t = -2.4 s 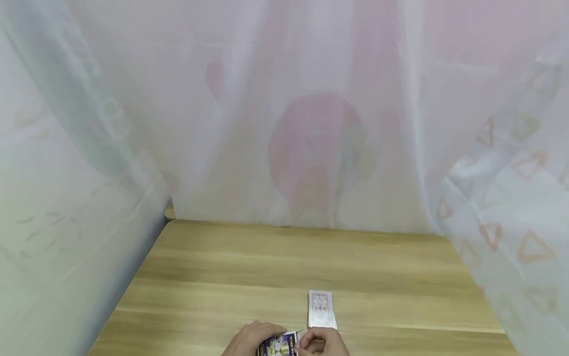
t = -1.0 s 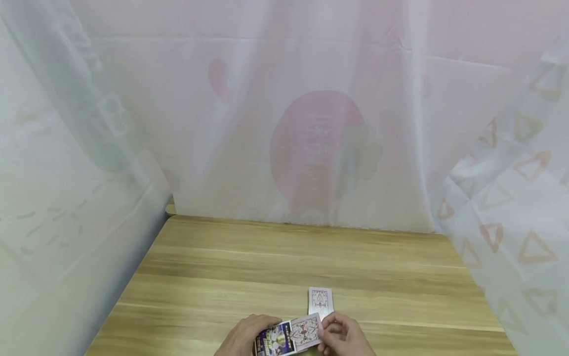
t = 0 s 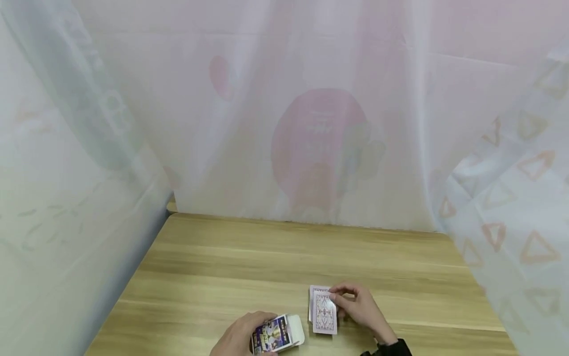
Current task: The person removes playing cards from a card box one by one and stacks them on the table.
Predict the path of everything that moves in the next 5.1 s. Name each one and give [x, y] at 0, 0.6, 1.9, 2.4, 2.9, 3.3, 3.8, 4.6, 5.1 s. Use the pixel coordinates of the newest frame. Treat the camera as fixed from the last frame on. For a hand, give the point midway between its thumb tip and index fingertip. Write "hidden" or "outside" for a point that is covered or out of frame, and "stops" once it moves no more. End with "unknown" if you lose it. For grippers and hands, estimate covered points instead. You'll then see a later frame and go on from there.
red-backed playing card: [325, 312] [323, 305] [323, 306] [322, 301] stops
red-backed playing card: hidden hidden hidden hidden hidden hidden [300, 337] [307, 332] [323, 316]
left hand: [271, 335] [272, 335] [273, 337] [275, 338] [280, 342] [281, 343] [281, 342] [278, 340] [276, 339]
right hand: [322, 295] [319, 287] [319, 288] [309, 310] [293, 335] [293, 344] [294, 343] [311, 331] [326, 304]

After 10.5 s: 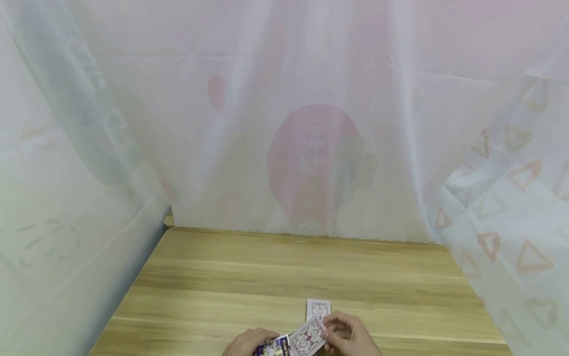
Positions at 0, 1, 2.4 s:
red-backed playing card: [309, 337] [321, 319] hidden
right hand: [314, 331] [317, 301] unknown

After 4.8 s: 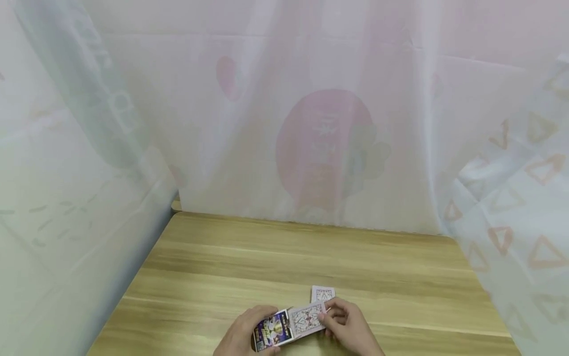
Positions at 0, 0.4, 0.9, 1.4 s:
red-backed playing card: [307, 319] [323, 312] [329, 307] hidden
right hand: [312, 314] [325, 297] [324, 287] unknown

